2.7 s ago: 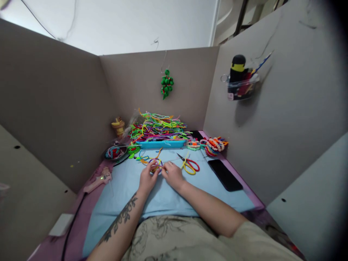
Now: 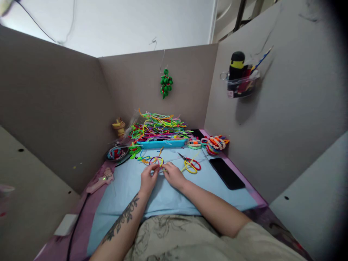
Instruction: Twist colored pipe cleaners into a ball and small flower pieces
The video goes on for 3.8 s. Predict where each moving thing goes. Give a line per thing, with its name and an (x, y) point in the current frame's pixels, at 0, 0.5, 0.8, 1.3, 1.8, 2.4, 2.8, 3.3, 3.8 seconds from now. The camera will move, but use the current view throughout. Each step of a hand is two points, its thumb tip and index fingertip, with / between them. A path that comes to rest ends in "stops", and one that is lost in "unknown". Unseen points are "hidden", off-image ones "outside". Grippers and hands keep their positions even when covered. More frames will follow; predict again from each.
right hand: (165, 171)/(160, 167) (164, 170)/(161, 168) (164, 170)/(160, 167) (162, 172)/(162, 167) (160, 176)/(163, 167) (162, 172)/(164, 167) (162, 173)/(163, 168) (160, 174)/(162, 168) (164, 171)/(161, 169)

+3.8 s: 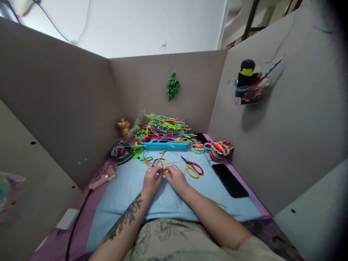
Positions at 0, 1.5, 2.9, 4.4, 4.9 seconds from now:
left hand: (162, 172)/(163, 170) (159, 170)/(160, 165) (162, 171)/(163, 167) (156, 166)/(157, 162) (159, 168)/(160, 164)
right hand: (166, 173)/(163, 170) (167, 170)/(165, 168) (166, 169)/(165, 170) (182, 156)/(182, 156) (180, 158)/(181, 159)

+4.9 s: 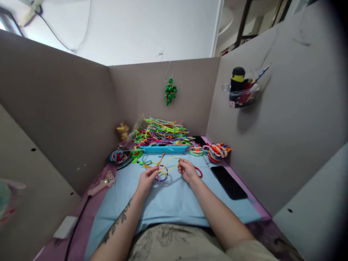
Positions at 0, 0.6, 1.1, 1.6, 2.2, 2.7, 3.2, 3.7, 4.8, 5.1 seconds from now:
multicolored pipe cleaner ring with yellow strand: (162, 173) (162, 174) (163, 175) (163, 175) (162, 173) (158, 171) (154, 171) (160, 171) stops
left hand: (159, 171)/(160, 168) (160, 173)/(160, 169) (159, 173)/(160, 169) (159, 173)/(160, 169) (157, 172)/(158, 167) (155, 170)/(154, 165) (150, 168)/(150, 164) (158, 173)/(158, 168) stops
right hand: (179, 161)/(180, 162) (173, 166)/(173, 167) (170, 167)/(172, 169) (170, 169)/(172, 167) (166, 174)/(165, 171) (158, 189)/(154, 181) (155, 207)/(147, 208) (166, 172)/(163, 170) (165, 172)/(162, 172) (163, 173)/(163, 173)

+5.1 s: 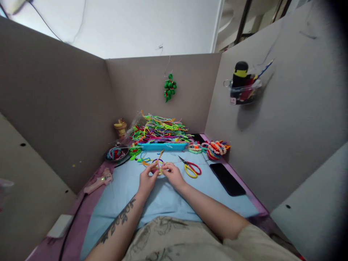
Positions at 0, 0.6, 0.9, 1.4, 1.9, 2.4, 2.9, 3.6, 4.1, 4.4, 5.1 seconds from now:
multicolored pipe cleaner ring with yellow strand: (159, 167) (156, 167) (150, 165) (148, 165) (155, 169) (159, 169) (158, 167) (157, 167) (159, 169) stops
left hand: (158, 171)/(158, 164) (157, 170)/(158, 165) (154, 168)/(155, 164) (147, 163)/(147, 160) (156, 167)/(155, 161) (159, 172)/(159, 165) (157, 169)/(153, 163) (157, 169)/(153, 163) (159, 171)/(155, 165) (160, 172)/(156, 165) (158, 171)/(159, 167)
right hand: (162, 170)/(162, 170) (161, 177)/(158, 170) (158, 188)/(152, 191) (156, 199)/(148, 197) (159, 171)/(157, 166) (161, 168)/(160, 170) (162, 169)/(161, 171) (160, 171)/(160, 171) (162, 170)/(163, 170) (162, 170)/(163, 172) (162, 168)/(162, 170)

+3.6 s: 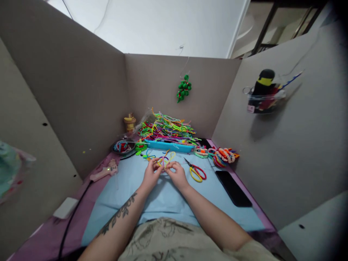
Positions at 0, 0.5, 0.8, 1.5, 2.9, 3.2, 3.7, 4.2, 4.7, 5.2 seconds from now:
left hand: (163, 167)/(160, 160) (166, 168)/(162, 162) (166, 169)/(162, 162) (165, 169)/(166, 165) (166, 169)/(164, 163) (164, 166)/(162, 161) (163, 166)/(161, 161) (166, 170)/(166, 164) stops
right hand: (166, 169)/(166, 169) (168, 168)/(169, 169) (168, 169)/(168, 170) (169, 166)/(168, 168) (179, 160)/(178, 156) (179, 159)/(181, 153) (180, 158)/(178, 158) (176, 160)/(176, 163) (166, 170)/(165, 173) (161, 176)/(163, 171)

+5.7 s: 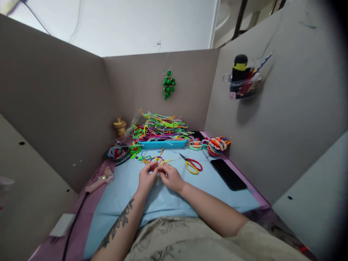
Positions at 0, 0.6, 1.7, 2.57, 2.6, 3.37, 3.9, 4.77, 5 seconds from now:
multicolored pipe cleaner ring with yellow strand: (158, 164) (155, 163) (159, 165) (162, 168) (162, 168) (158, 161) (154, 156) (161, 159) (161, 158)
left hand: (160, 168)/(158, 164) (152, 164)/(150, 160) (158, 168)/(156, 161) (159, 169)/(156, 162) (159, 169)/(156, 162) (156, 160)/(156, 156) (152, 154)/(150, 151) (159, 160)/(156, 151) (160, 161)/(158, 153)
right hand: (162, 172)/(158, 171) (157, 191)/(151, 194) (163, 165)/(162, 165) (163, 167)/(163, 170) (164, 167)/(163, 170) (166, 163)/(161, 158) (160, 163)/(160, 165) (163, 159)/(163, 159) (164, 159)/(163, 160)

